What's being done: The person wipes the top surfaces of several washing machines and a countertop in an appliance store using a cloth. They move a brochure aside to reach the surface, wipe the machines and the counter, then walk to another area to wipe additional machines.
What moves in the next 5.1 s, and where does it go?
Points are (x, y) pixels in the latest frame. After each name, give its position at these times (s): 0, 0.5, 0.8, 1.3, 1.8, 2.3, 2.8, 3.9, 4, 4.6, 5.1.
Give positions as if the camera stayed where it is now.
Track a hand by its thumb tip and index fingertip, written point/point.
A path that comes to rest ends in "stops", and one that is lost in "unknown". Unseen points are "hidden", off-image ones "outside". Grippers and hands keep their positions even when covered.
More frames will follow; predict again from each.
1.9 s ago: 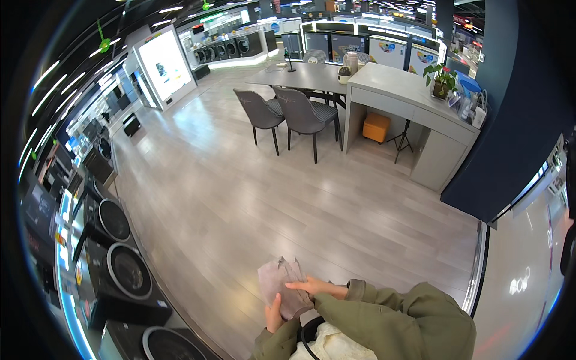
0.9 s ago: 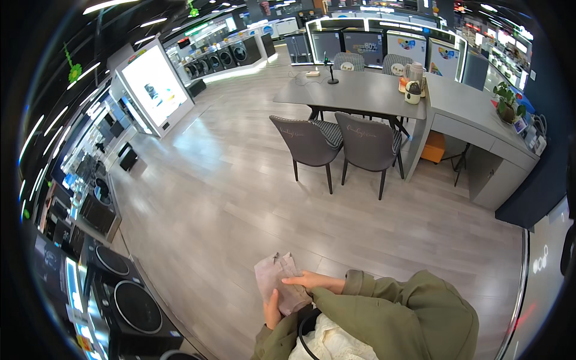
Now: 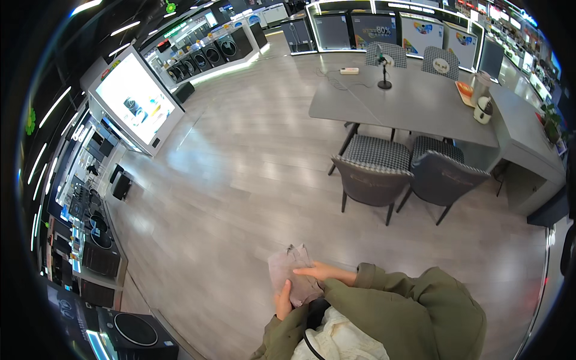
gray cleaning cloth: (293, 273) (238, 166) (233, 129) (235, 92) (248, 66) (271, 47) (289, 32) (312, 18) (313, 16) (321, 13) (328, 12)
left hand: (287, 281)/(292, 274) (230, 169)/(236, 168) (228, 131)/(235, 133) (232, 93)/(236, 95) (246, 68)/(249, 69) (268, 47)/(271, 50) (287, 31)/(289, 33) (310, 18)/(311, 20) (311, 16)/(312, 17) (320, 13)/(320, 14) (326, 11)/(326, 12)
right hand: (293, 271)/(287, 268) (236, 162)/(237, 166) (230, 124)/(231, 130) (233, 87)/(235, 94) (247, 61)/(247, 65) (271, 44)/(271, 47) (291, 31)/(292, 34) (312, 16)/(313, 18) (313, 14)/(314, 16) (322, 12)/(322, 12) (328, 11)/(330, 12)

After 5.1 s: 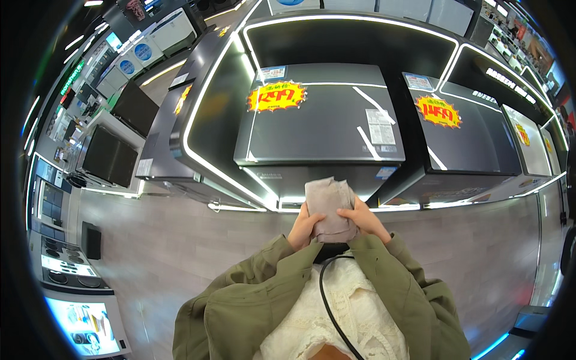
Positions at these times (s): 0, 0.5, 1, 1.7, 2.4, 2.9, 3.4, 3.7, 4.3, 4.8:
gray cleaning cloth: (330, 209) (333, 131) (332, 112) (332, 122) (345, 72) (336, 136) (317, 133) (259, 147) (386, 137) (270, 145)
left hand: (322, 215)/(318, 199) (291, 147)/(286, 132) (290, 152)/(288, 139) (290, 151)/(288, 137) (290, 151)/(289, 136) (289, 150)/(287, 135) (263, 168)/(265, 153) (252, 177)/(257, 170) (299, 154)/(305, 143) (255, 169)/(248, 155)
right hand: (338, 211)/(339, 190) (322, 148)/(331, 122) (319, 123)/(326, 104) (334, 131)/(324, 121) (352, 76)/(343, 71) (339, 145)/(328, 132) (316, 142)/(312, 125) (253, 152)/(248, 142) (381, 144)/(382, 127) (262, 149)/(256, 138)

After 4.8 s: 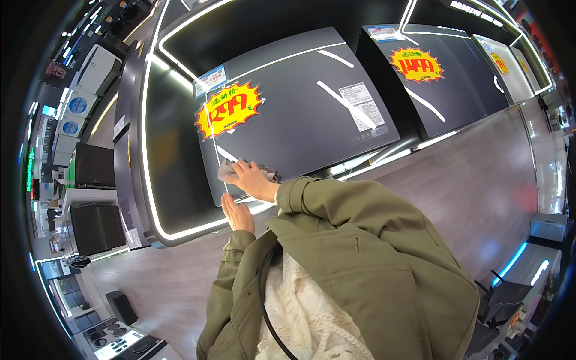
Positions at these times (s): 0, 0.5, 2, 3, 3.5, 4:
gray cleaning cloth: (245, 175) (408, 133) (432, 109) (480, 92) (488, 91) (471, 87)
left hand: (241, 204)/(228, 193) (297, 172)/(293, 155) (405, 118)/(397, 104) (474, 104)/(475, 92) (433, 94)/(428, 81) (421, 86)/(414, 74)
right hand: (239, 183)/(227, 175) (404, 145)/(403, 128) (421, 115)/(419, 101) (483, 87)/(481, 80) (488, 87)/(490, 81) (465, 94)/(464, 82)

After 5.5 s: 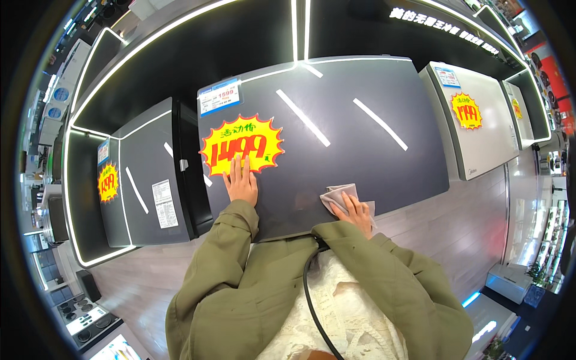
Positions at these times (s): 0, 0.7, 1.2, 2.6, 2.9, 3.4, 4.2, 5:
gray cleaning cloth: (347, 205) (316, 66) (337, 175) (439, 161) (408, 157) (272, 202) (424, 131) (338, 142)
left hand: (251, 175)/(247, 158) (249, 178)/(246, 162) (247, 170)/(241, 155) (436, 167)/(440, 148) (403, 169)/(394, 160) (267, 216)/(259, 220) (413, 144)/(421, 126) (320, 149)/(301, 138)
right hand: (343, 216)/(334, 202) (319, 70)/(311, 55) (331, 187)/(328, 168) (437, 174)/(443, 161) (406, 158)/(405, 144) (284, 208)/(270, 202) (424, 141)/(424, 129) (365, 139)/(367, 121)

